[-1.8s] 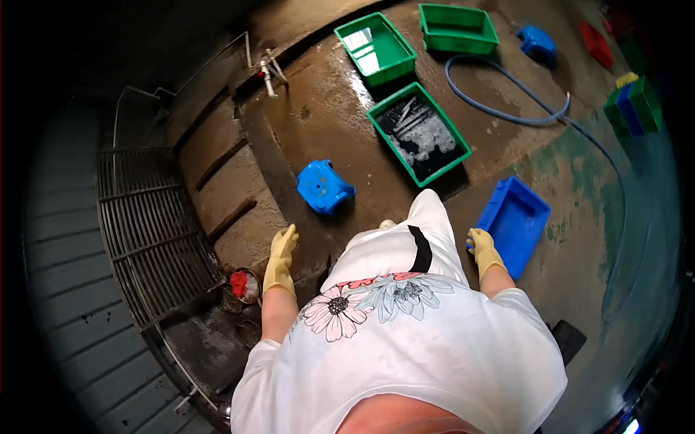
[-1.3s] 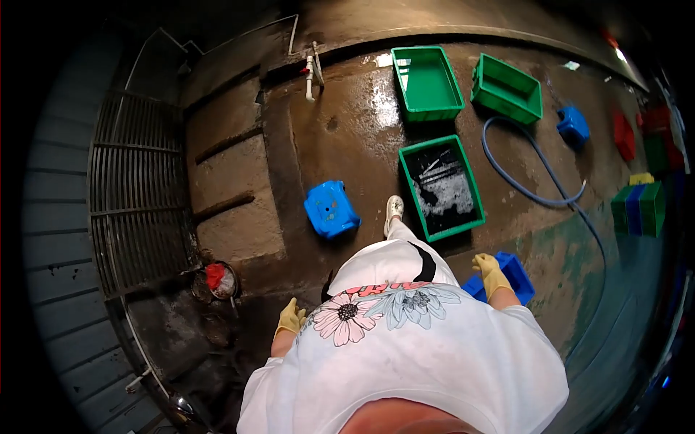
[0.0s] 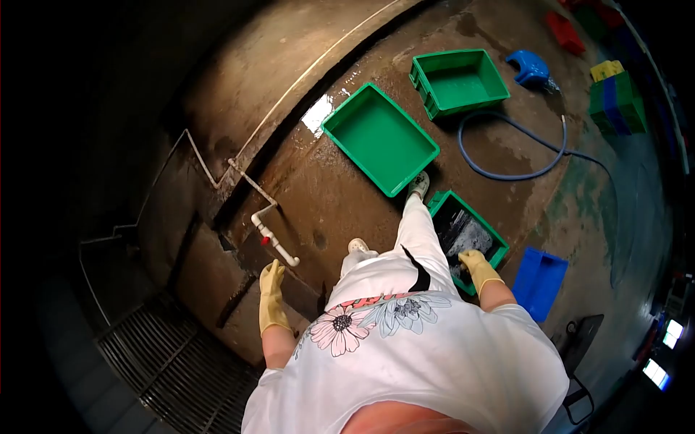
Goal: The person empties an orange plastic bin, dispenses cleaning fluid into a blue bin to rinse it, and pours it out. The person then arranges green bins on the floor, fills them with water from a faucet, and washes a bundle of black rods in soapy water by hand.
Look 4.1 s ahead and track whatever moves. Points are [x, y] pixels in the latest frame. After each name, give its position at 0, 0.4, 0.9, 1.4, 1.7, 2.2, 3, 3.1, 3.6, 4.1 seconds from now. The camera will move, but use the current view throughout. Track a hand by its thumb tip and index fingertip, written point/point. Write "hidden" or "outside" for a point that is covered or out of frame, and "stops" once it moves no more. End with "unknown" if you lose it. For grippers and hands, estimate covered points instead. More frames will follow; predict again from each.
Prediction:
green plastic bin: [459, 84] [459, 84] [455, 87] [447, 81] [405, 137] [315, 230] [338, 223] [339, 221] [312, 229] [312, 247]
left hand: [275, 259]/[278, 262] [333, 278]/[330, 285] [376, 296]/[377, 304] [359, 293]/[363, 298] [353, 314]/[357, 316] [344, 348]/[348, 349] [382, 337]/[388, 337] [383, 336]/[389, 336] [336, 347]/[342, 348] [305, 375]/[308, 375]
right hand: [456, 254]/[457, 258] [446, 151]/[452, 150] [441, 120]/[446, 121] [477, 49]/[474, 54] [444, 84]/[442, 82] [291, 232]/[304, 212] [303, 258]/[311, 244] [305, 255]/[314, 241] [334, 280]/[343, 262] [309, 307]/[317, 303]

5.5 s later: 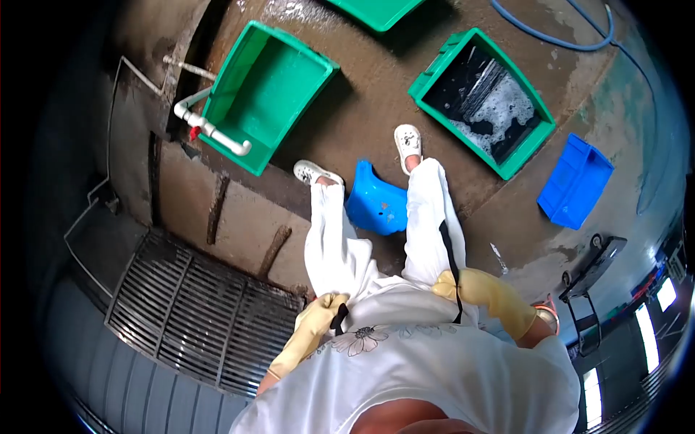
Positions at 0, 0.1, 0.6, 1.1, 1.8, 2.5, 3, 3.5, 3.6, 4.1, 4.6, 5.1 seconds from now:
green bin of soapy water: [483, 103] [483, 103] [483, 103] [483, 103] [483, 103] [483, 103] [491, 112] [487, 119] [482, 126] [457, 158] [456, 166] [451, 156]
blue plastic stool: [377, 202] [377, 202] [377, 202] [377, 202] [392, 201] [400, 200] stops
bundle of black rods: [478, 90] [478, 90] [478, 90] [478, 90] [478, 90] [478, 90] [478, 90] [478, 90] [478, 90] [478, 90] [436, 106] [444, 121]
left hand: [343, 296]/[340, 307] [341, 281]/[335, 291] [301, 260]/[296, 271] [365, 218]/[353, 213] [376, 208]/[376, 186] [417, 97]/[404, 85] [428, 75]/[424, 68] [422, 91]/[421, 84] [420, 108]/[419, 100] [414, 163]/[406, 153] [408, 141]/[386, 125] [411, 136]/[403, 124]
right hand: [438, 285]/[442, 286] [437, 282]/[441, 284] [386, 291]/[392, 291] [410, 261]/[407, 261] [406, 213]/[401, 200] [489, 165]/[476, 150] [486, 135]/[482, 134] [489, 141]/[487, 138] [490, 143]/[487, 140] [492, 165]/[499, 173] [410, 147]/[432, 127] [459, 123]/[491, 113]

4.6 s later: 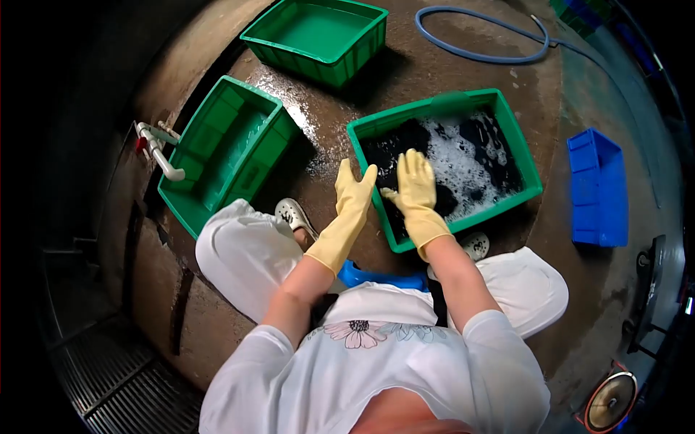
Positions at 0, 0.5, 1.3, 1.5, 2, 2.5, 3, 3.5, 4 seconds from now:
bundle of black rods: [413, 157] [430, 182] [429, 179] [423, 174] [422, 173] [422, 181] [427, 177] [421, 180] [411, 171]
left hand: [375, 169]/[345, 160] [379, 168]/[369, 158] [378, 167]/[371, 160] [378, 167]/[370, 161] [377, 167]/[366, 160] [379, 166]/[370, 160] [379, 167]/[370, 159] [378, 166]/[369, 158] [379, 164]/[362, 157]
right hand: [385, 191]/[405, 153] [441, 153]/[471, 123] [435, 159]/[459, 138] [409, 174]/[444, 142] [429, 165]/[454, 134] [402, 170]/[422, 136] [391, 160]/[425, 132] [415, 165]/[444, 134] [404, 181]/[423, 149]

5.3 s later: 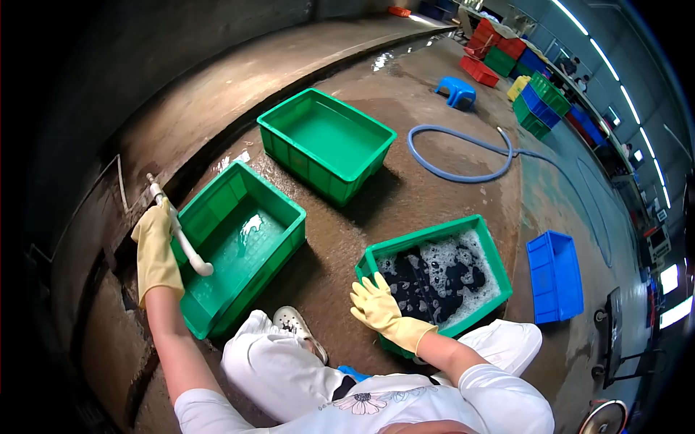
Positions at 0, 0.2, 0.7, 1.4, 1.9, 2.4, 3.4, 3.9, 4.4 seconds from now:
green plastic bin: [233, 244] [233, 244] [226, 244] [235, 263] stops
left hand: [163, 198]/[169, 217] [160, 199]/[164, 218] [157, 212]/[167, 218] [199, 248]/[212, 253] [216, 255]/[222, 259] [233, 262]/[234, 273] [244, 265]/[253, 279] [324, 250]/[332, 257] [396, 273]/[384, 277]
right hand: [355, 309]/[354, 294] [336, 304]/[331, 290] [252, 288]/[252, 275] [214, 257]/[213, 257] [213, 271]/[215, 273] [237, 242]/[240, 246] [242, 258]/[246, 247] [338, 243]/[328, 231] [449, 267]/[446, 273]

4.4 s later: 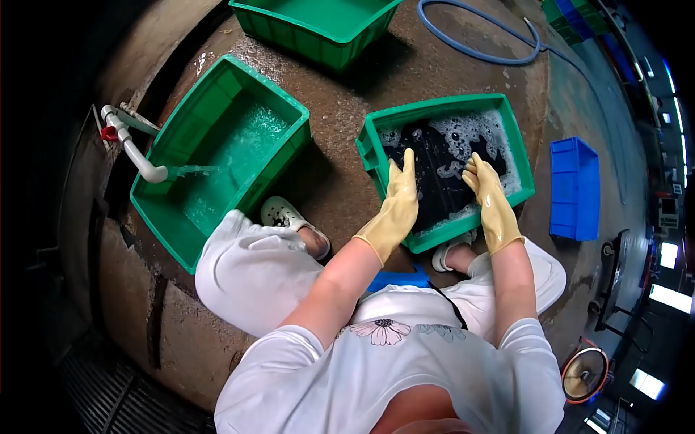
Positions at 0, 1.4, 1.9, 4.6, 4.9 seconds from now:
left hand: [409, 150]/[394, 155] [401, 143]/[414, 144] [404, 160]/[422, 162] [407, 138]/[414, 139] [401, 173]/[414, 183]
right hand: [472, 151]/[468, 157] [404, 139]/[423, 123] [438, 145]/[455, 125] [417, 131]/[431, 119] [451, 162]/[477, 158]

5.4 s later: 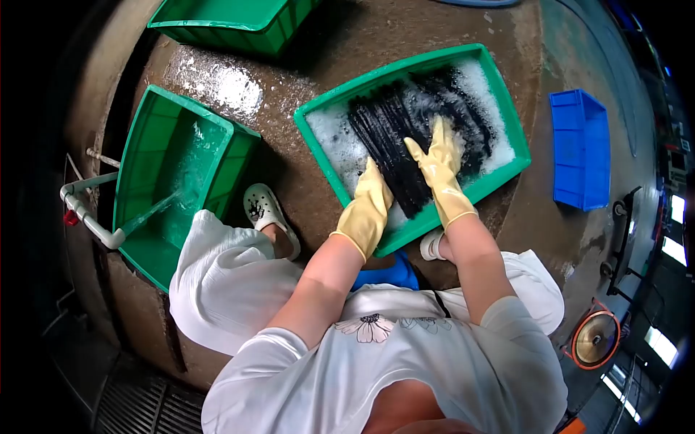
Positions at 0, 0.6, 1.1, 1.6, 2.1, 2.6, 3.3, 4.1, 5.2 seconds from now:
bundle of black rods: [393, 150] [394, 148] [401, 151] [401, 153] [357, 134] [176, 181] stops
bundle of black rods: [462, 117] [462, 117] [462, 117] [462, 117] [462, 117] [462, 117] [434, 139] [392, 158] [397, 133]
left hand: [375, 157]/[383, 160] [371, 147]/[393, 145] [367, 155]/[382, 158] [412, 168]/[425, 169] [369, 165]/[387, 148] [160, 176]/[147, 191] [337, 121]/[353, 127] [347, 112]/[368, 109] [380, 156]/[395, 160]
right hand: [400, 141]/[438, 119] [399, 149]/[438, 130] [416, 145]/[454, 127] [422, 166]/[403, 159] [373, 171]/[366, 146] [181, 160]/[193, 138] [380, 104]/[418, 88] [350, 110]/[376, 88] [390, 158]/[429, 132]

